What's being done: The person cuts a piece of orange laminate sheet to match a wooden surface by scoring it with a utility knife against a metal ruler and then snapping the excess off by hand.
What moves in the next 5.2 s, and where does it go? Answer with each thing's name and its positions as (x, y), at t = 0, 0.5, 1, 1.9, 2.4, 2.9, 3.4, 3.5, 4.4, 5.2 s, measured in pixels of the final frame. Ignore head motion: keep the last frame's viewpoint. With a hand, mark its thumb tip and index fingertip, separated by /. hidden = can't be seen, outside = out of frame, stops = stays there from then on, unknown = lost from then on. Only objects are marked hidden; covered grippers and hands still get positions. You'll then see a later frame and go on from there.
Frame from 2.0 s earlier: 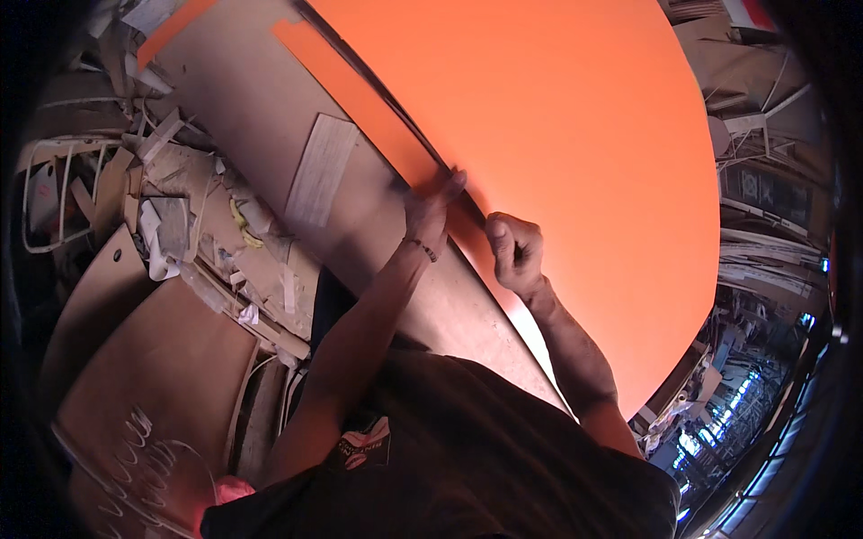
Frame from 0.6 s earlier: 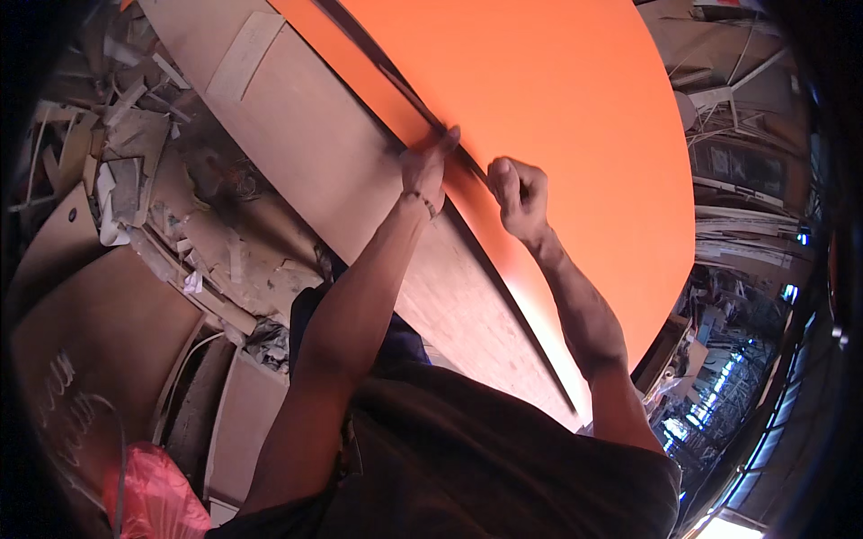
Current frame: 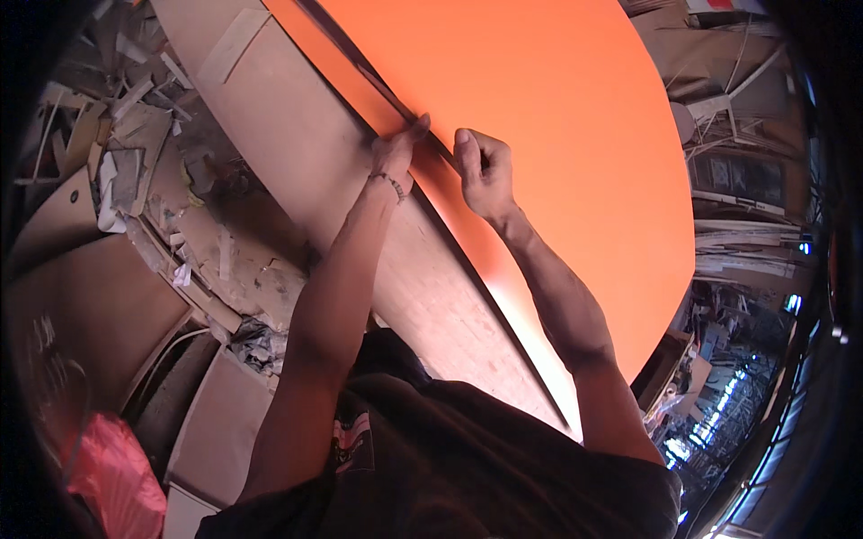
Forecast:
orange laminate strip: (442, 193) (458, 205) (456, 192) (474, 245) (486, 260) (491, 258) (504, 282) (499, 281) (485, 262) (495, 283)
utility knife: (453, 162) (473, 180) (465, 172) (469, 200) (488, 223) (505, 243) (521, 282) (512, 278) (538, 314) (548, 334)
left hand: (430, 116)/(418, 115) (441, 127)/(426, 124) (446, 126)/(437, 123) (444, 158)/(441, 154) (445, 157)/(449, 158) (487, 193)/(477, 182) (504, 231)/(498, 224) (502, 230)/(495, 222) (524, 272)/(508, 253) (529, 295)/(518, 280)
right hand: (466, 129)/(470, 165) (477, 133)/(480, 169) (473, 131)/(473, 165) (477, 163)/(475, 189) (485, 183)/(478, 208) (513, 222)/(512, 246) (532, 271)/(534, 290) (526, 271)/(528, 290) (550, 309)/(549, 326) (556, 336)/(556, 348)

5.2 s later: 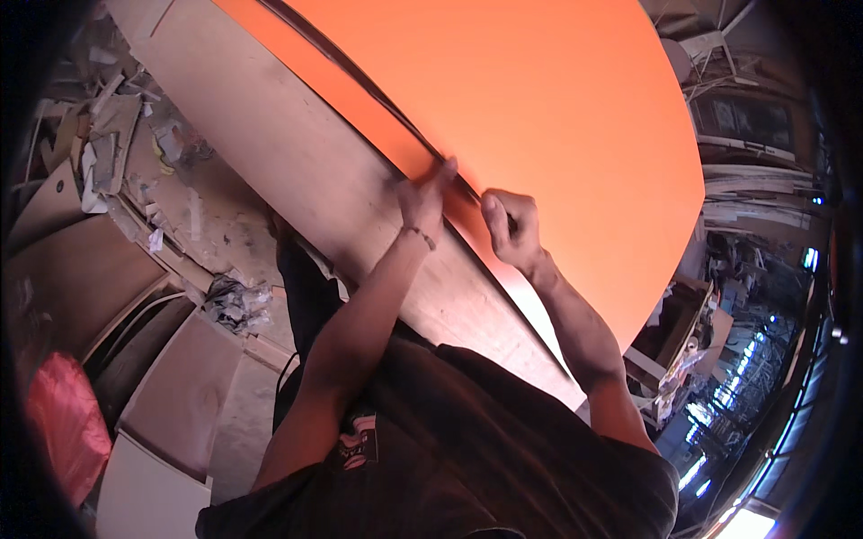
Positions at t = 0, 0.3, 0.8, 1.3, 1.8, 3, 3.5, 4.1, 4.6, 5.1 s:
orange laminate strip: (409, 154) (424, 170) (422, 171) (421, 171) (439, 177) (452, 209) (469, 214) (493, 252) (501, 265) (512, 279)
utility knife: (479, 199) (496, 220) (513, 246) (518, 246) (514, 244) (529, 278) (539, 282) (557, 314) (564, 326) (569, 332)
left hand: (454, 161)/(444, 151) (472, 181)/(458, 169) (484, 198)/(473, 192) (487, 185)/(472, 176) (487, 184)/(469, 178) (506, 215)/(487, 203) (513, 226)/(490, 212) (537, 266)/(525, 251) (549, 281)/(537, 267) (555, 298)/(545, 284)
right hand: (488, 198)/(500, 225) (503, 223)/(512, 245) (529, 241)/(533, 262) (532, 220)/(535, 241) (529, 223)/(528, 245) (549, 253)/(548, 273) (549, 259)/(548, 277) (570, 306)/(569, 317) (579, 319)/(575, 329) (580, 332)/(580, 342)

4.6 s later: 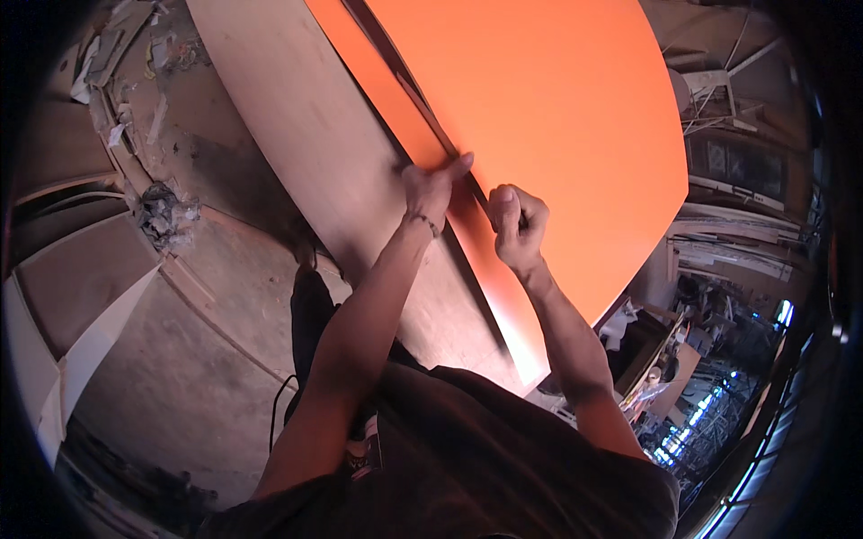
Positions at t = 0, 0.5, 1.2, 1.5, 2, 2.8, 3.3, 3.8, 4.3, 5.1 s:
orange laminate strip: (409, 127) (420, 148) (437, 185) (421, 167) (429, 176) (453, 219) (460, 234) (461, 241) (452, 227) (459, 243)
utility knife: (485, 206) (495, 227) (516, 267) (515, 258) (522, 288) (522, 307) (529, 320) (534, 333) (536, 333) (538, 346)
left hand: (471, 156)/(459, 145) (480, 187)/(469, 173) (497, 226)/(486, 212) (482, 214)/(472, 207) (496, 230)/(471, 218) (510, 251)/(489, 236) (509, 261)/(495, 247) (522, 279)/(502, 261) (519, 277)/(504, 260) (525, 297)/(511, 282)
right hand: (506, 191)/(504, 222) (512, 225)/(513, 253) (531, 273)/(529, 294) (522, 257)/(519, 281) (535, 281)/(528, 301) (536, 297)/(530, 311) (543, 306)/(536, 320) (552, 317)/(545, 330) (555, 311)/(546, 327) (553, 337)/(546, 349)

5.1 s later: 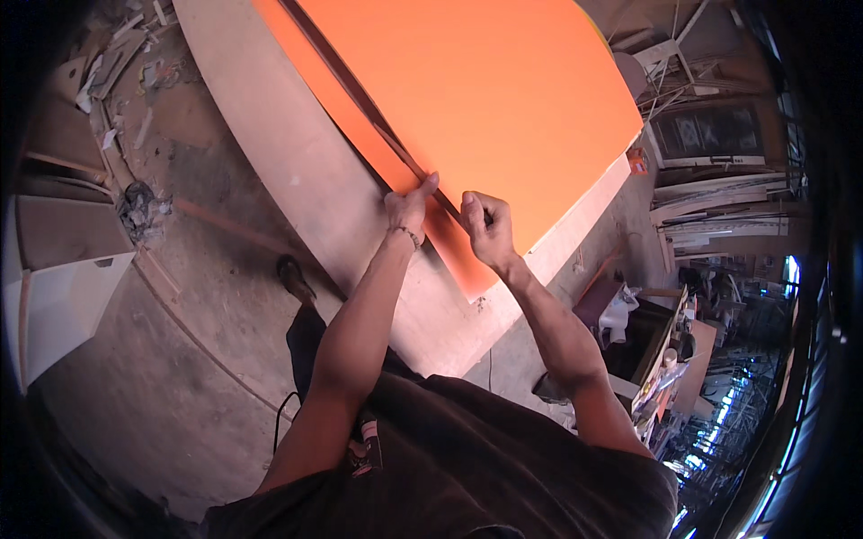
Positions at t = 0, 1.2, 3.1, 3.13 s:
orange laminate strip: (351, 121) (361, 135) (361, 155) (357, 157)
utility knife: (457, 216) (470, 231) (509, 324) (512, 335)
left hand: (436, 173)/(425, 172) (444, 195)/(436, 190) (431, 265)/(434, 265) (426, 268)/(431, 268)
right hand: (470, 193)/(473, 223) (482, 215)/(485, 246) (501, 320)/(510, 337) (500, 327)/(510, 344)

